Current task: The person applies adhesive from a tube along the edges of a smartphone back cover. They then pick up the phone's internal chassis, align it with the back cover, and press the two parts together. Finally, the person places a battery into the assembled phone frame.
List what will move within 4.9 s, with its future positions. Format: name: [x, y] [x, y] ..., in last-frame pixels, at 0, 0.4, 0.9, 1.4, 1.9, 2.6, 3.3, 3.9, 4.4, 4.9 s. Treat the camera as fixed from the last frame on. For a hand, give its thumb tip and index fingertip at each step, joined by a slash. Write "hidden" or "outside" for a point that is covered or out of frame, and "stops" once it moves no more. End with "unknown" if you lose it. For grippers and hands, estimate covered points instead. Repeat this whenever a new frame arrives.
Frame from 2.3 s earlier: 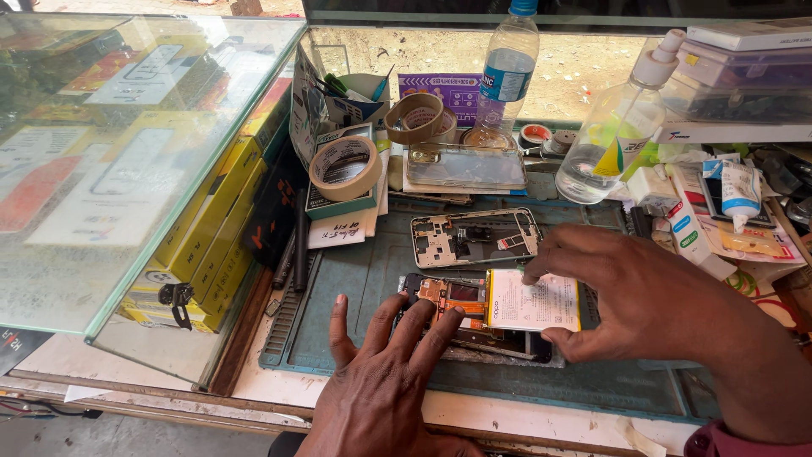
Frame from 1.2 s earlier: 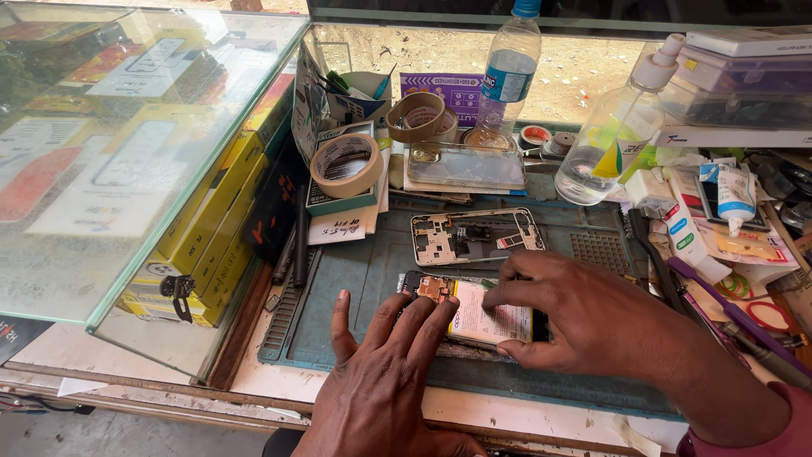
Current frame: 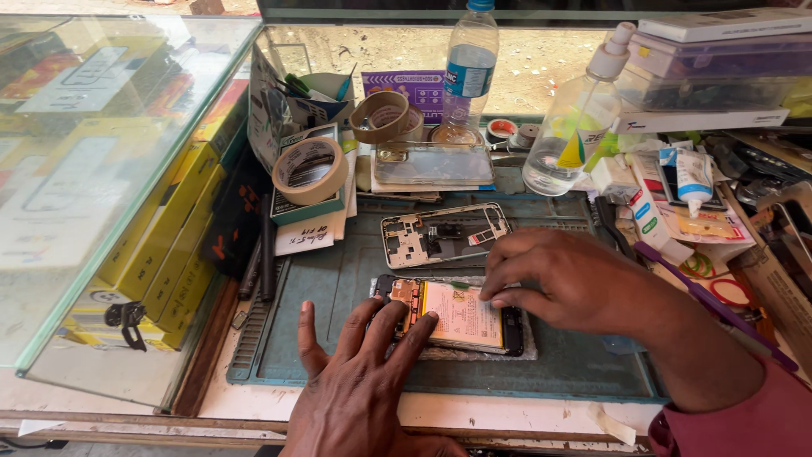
white phone battery with yellow edges: [462, 315] [454, 317] [459, 321] [455, 321] [451, 324] [452, 324] [451, 322] stops
left hand: outside/[422, 315] [462, 449]/[418, 309] [421, 396]/[426, 315] [417, 386]/[421, 317] [411, 385]/[416, 318] [418, 381]/[414, 315] [428, 397]/[411, 316] [431, 406]/[407, 320] [426, 390]/[408, 315] [432, 407]/[408, 318]
right hand: [500, 306]/[487, 296] [487, 312]/[484, 300] [438, 308]/[419, 287] [442, 303]/[414, 292] [432, 308]/[407, 286] [447, 302]/[411, 293] [443, 296]/[410, 292] [431, 299]/[410, 289] [435, 294]/[403, 293] [426, 304]/[404, 291]

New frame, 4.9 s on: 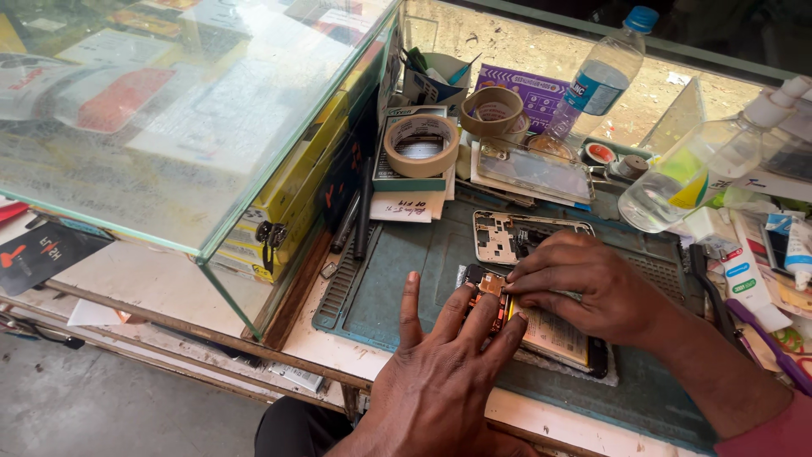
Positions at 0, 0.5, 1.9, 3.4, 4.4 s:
white phone battery with yellow edges: [549, 328] [560, 331] [566, 329] stops
left hand: [525, 406]/[511, 315] [534, 435]/[517, 315] [555, 455]/[508, 304] [501, 352]/[469, 284] [493, 351]/[459, 287]
right hand: [529, 305]/[512, 288] [539, 307]/[521, 290] [552, 309]/[538, 285] [577, 385]/[562, 282] [636, 254]/[635, 243]

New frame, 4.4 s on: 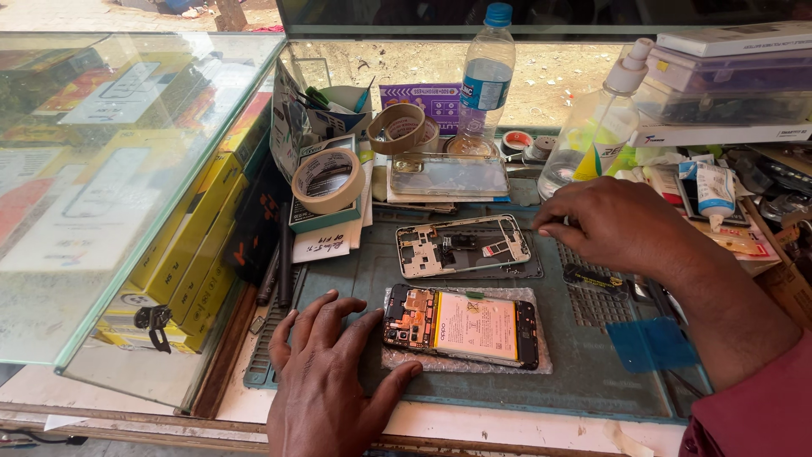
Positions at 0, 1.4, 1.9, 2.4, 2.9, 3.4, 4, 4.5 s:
left hand: [413, 369]/[376, 312] [410, 365]/[377, 312] [408, 365]/[379, 310] [408, 367]/[376, 312] [406, 366]/[377, 314] [418, 378]/[396, 300] [433, 411]/[416, 319] [433, 396]/[386, 292]
right hand: [540, 238]/[542, 226] [536, 232]/[533, 225] [497, 312]/[495, 282] [508, 274]/[504, 265] [528, 258]/[523, 251] [511, 314]/[508, 303] [506, 321]/[501, 314] [518, 276]/[516, 265]

